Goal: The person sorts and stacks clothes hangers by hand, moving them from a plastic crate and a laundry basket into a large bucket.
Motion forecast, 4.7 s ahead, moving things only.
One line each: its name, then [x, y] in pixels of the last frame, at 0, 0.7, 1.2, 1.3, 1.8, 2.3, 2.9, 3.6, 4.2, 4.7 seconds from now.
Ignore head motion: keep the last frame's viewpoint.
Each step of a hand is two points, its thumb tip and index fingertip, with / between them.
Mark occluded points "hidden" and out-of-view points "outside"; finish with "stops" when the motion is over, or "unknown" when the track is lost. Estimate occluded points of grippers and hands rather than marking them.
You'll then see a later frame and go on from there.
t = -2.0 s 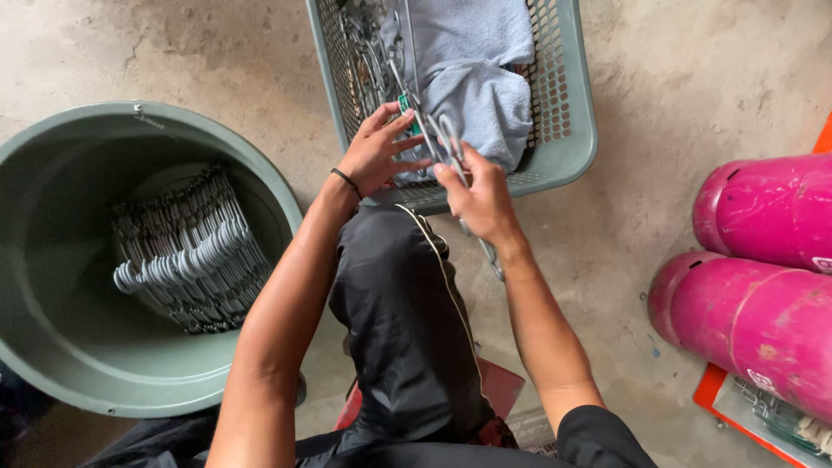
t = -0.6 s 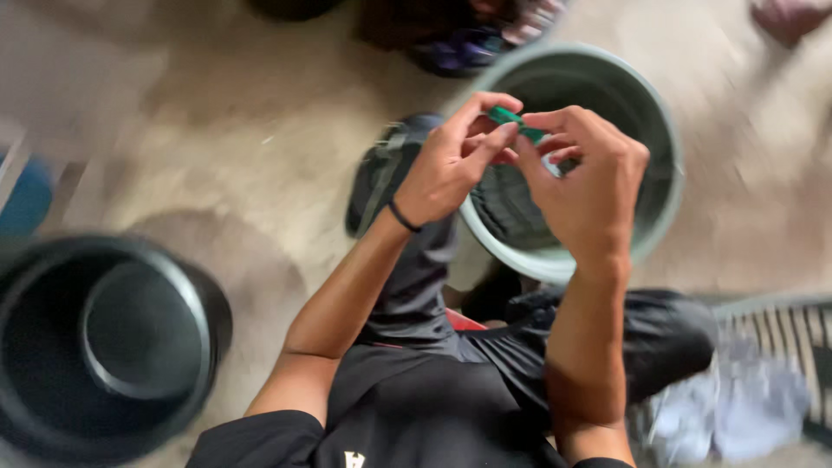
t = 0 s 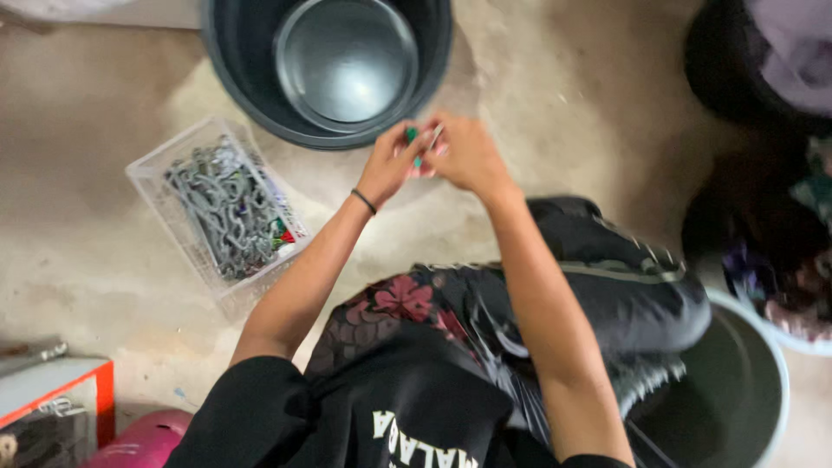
green clothespin: [415, 146] [313, 202] [331, 224] [331, 226] hidden hidden hidden hidden hidden hidden
white plastic crate of hangers: [221, 212] [202, 216] [266, 231] [274, 230] [282, 226] [272, 251] [228, 186] [544, 15] outside outside
left hand: [427, 136]/[431, 140] [294, 239]/[276, 224] [349, 255]/[343, 250] [314, 244]/[314, 249] [296, 274]/[291, 269] [302, 301]/[305, 293] [265, 272]/[252, 248] [359, 74]/[360, 62] outside outside
right hand: [424, 149]/[431, 134] [318, 207]/[320, 198] [334, 228]/[340, 226] [338, 228]/[344, 226] [341, 243]/[350, 224] [352, 239]/[362, 222] [346, 189]/[354, 171] [730, 9]/outside outside [697, 83]/[730, 62]

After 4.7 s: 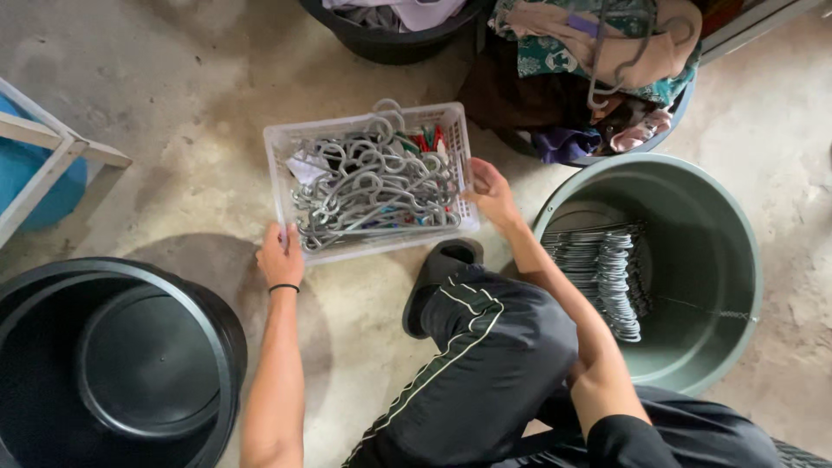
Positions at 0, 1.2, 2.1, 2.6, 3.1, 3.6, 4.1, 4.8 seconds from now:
white plastic crate of hangers: [372, 182] [357, 157] stops
gray plastic hanger: hidden [378, 172] [455, 152] [607, 265] [575, 218] [562, 214] hidden hidden
left hand: [294, 225]/[285, 239] [375, 188]/[361, 147] [433, 114]/[442, 113] [564, 212]/[592, 179] [506, 224]/[507, 213] [533, 196]/[538, 176] [427, 153]/[435, 139] [365, 153]/[360, 135]
right hand: [463, 198]/[470, 160] [433, 187]/[435, 177] [513, 210]/[509, 201] [631, 267]/[614, 266] [583, 225]/[571, 224] [558, 206]/[555, 204] [461, 181]/[459, 171] [427, 180]/[423, 175]

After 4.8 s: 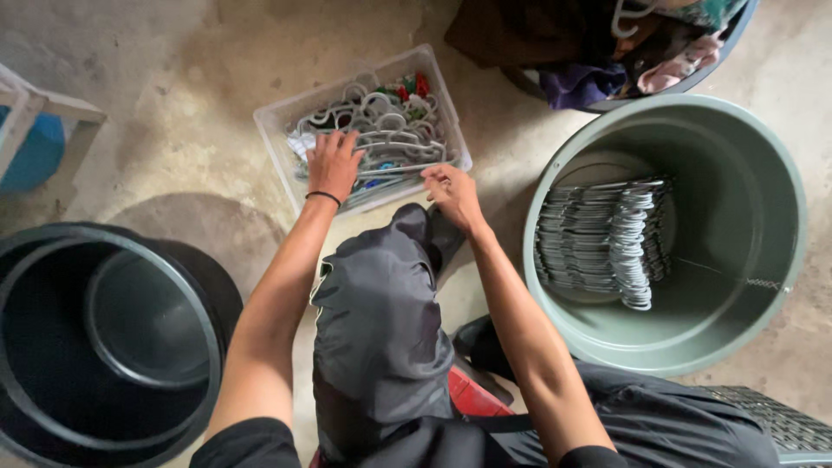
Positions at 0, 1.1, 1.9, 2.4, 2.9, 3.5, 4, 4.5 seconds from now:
gray plastic hanger: [377, 156] [570, 306] [612, 315] [566, 327] [538, 324] [692, 289] [662, 222] [603, 207]
gray plastic hanger: [380, 151] [560, 229] [577, 275] [575, 271] [570, 327] [571, 258] [516, 219] [480, 211]
left hand: [362, 155]/[355, 136] [564, 260]/[567, 263] [621, 300]/[593, 287] [595, 305]/[601, 274] [591, 338]/[603, 317] [628, 283]/[605, 268] [577, 286]/[570, 270] [569, 260]/[549, 250]
right hand: [428, 184]/[424, 178] [586, 318]/[586, 311] [613, 319]/[606, 292] [632, 357]/[631, 338] [599, 335]/[612, 296] [697, 306]/[679, 299] [659, 228]/[651, 226] [582, 205]/[576, 205]

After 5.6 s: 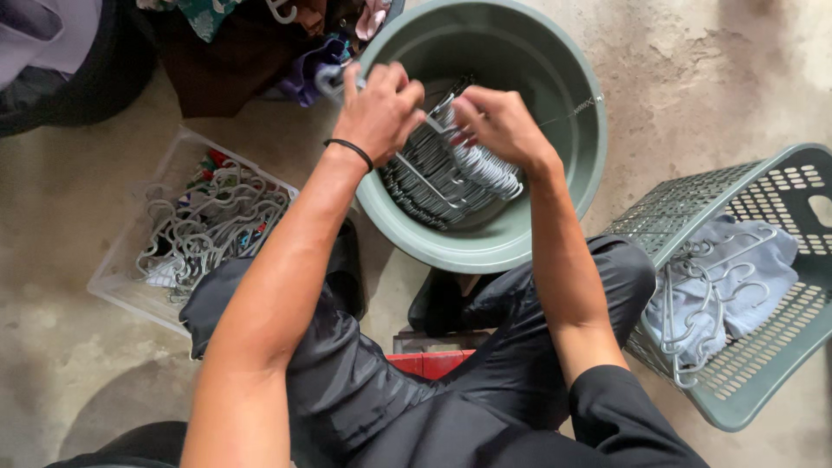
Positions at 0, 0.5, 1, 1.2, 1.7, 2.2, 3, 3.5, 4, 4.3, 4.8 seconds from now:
gray plastic hanger: [410, 149] [424, 101] [428, 106] [431, 83] [431, 83] [431, 83] [431, 83] [431, 83] hidden hidden hidden
gray plastic hanger: hidden hidden hidden hidden hidden [171, 176] [170, 182] [197, 216] [191, 205] [175, 204] [158, 200]
gray plastic hanger: hidden hidden hidden hidden hidden [171, 176] [173, 186] [192, 211] [157, 175] [139, 179] [119, 176]
gray plastic hanger: hidden hidden hidden hidden hidden [174, 180] [174, 188] [202, 219] [186, 211] [173, 214] [159, 215]
left hand: [422, 117]/[415, 103] [396, 125]/[390, 117] [378, 127]/[377, 119] [267, 116]/[265, 109] [210, 206]/[183, 191] [178, 155]/[181, 144] [136, 184]/[142, 172] [114, 186]/[146, 187] [3, 191]/[133, 150] outside/[106, 162] outside/[78, 154]
right hand: [454, 106]/[451, 117] [480, 85]/[470, 91] [437, 83]/[449, 61] [373, 102]/[363, 96] [263, 200]/[262, 199] [200, 178]/[180, 144] [197, 175]/[191, 166] [218, 164]/[201, 147] [209, 146]/[201, 131] [194, 146]/[185, 132] [183, 136]/[176, 121]

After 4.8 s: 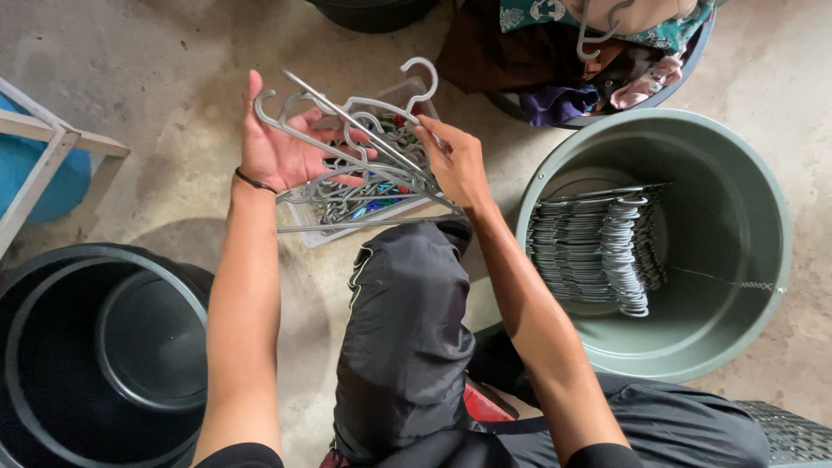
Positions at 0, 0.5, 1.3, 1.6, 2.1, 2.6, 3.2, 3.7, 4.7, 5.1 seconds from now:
gray plastic hanger: [374, 169] [360, 176] [357, 188] [353, 209] [366, 220] [383, 231] [410, 148] [572, 131] [695, 229] [660, 299]
gray plastic hanger: [364, 137] [374, 132] [394, 116] [386, 110] [364, 122] [344, 119] [335, 121] [326, 107] [576, 111] [638, 166]
gray plastic hanger: [367, 179] [373, 199] [376, 182] [372, 184] [373, 169] [357, 178] [336, 174] [351, 181] [483, 146] [565, 200]
left hand: [243, 75]/[354, 107] [332, 105]/[364, 120] [339, 95]/[363, 110] [333, 82]/[360, 98] [317, 96]/[330, 110] [244, 59]/[306, 104] [318, 90]/[324, 77] [294, 80]/[309, 110] [565, 73]/[549, 81] [635, 143]/[625, 144]
right hand: [420, 133]/[421, 119] [409, 149]/[395, 145] [394, 162]/[395, 149] [383, 170]/[380, 160] [390, 186]/[368, 163] [384, 223]/[357, 217] [440, 146]/[434, 135] [536, 109]/[527, 89] [710, 250]/[699, 246] [657, 289]/[661, 289]

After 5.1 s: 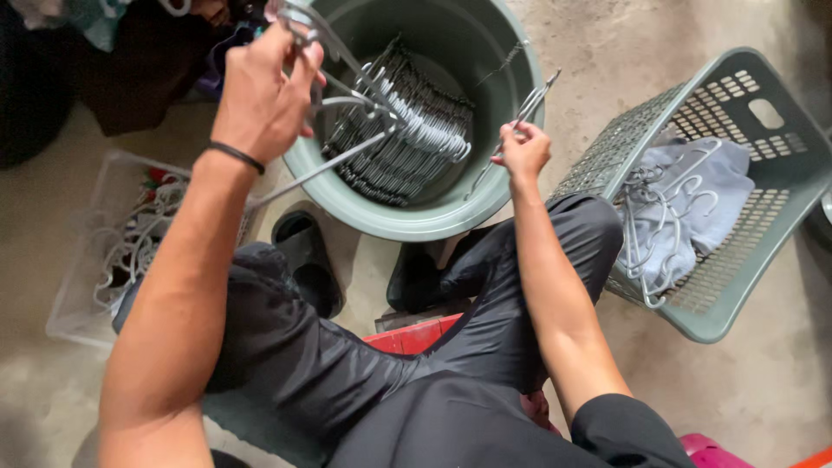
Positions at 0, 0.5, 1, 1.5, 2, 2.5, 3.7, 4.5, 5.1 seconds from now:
gray plastic hanger: [514, 133] [484, 149] [456, 156] hidden hidden hidden hidden hidden hidden
gray plastic hanger: [341, 62] [376, 62] [413, 70] [422, 56] [446, 41] [503, 47] [405, 61] [377, 70] hidden
gray plastic hanger: [312, 146] [360, 138] [402, 136] [388, 142] [396, 146] [354, 59] [323, 24] [335, 12] [354, 23]
left hand: [312, 47]/[313, 51] [353, 54]/[356, 52] [408, 82]/[412, 77] [403, 86]/[382, 56] [405, 97]/[405, 99] [362, 69]/[336, 79] [339, 36]/[334, 62] [324, 15]/[335, 45] [345, 40]/[349, 53]
right hand: [505, 127]/[509, 124] [480, 153]/[485, 152] [447, 162]/[474, 145] [430, 67]/[428, 49] [452, 28]/[450, 15] [544, 44]/[548, 42] [418, 21]/[431, 29] [362, 47]/[368, 46] [404, 54]/[395, 55]

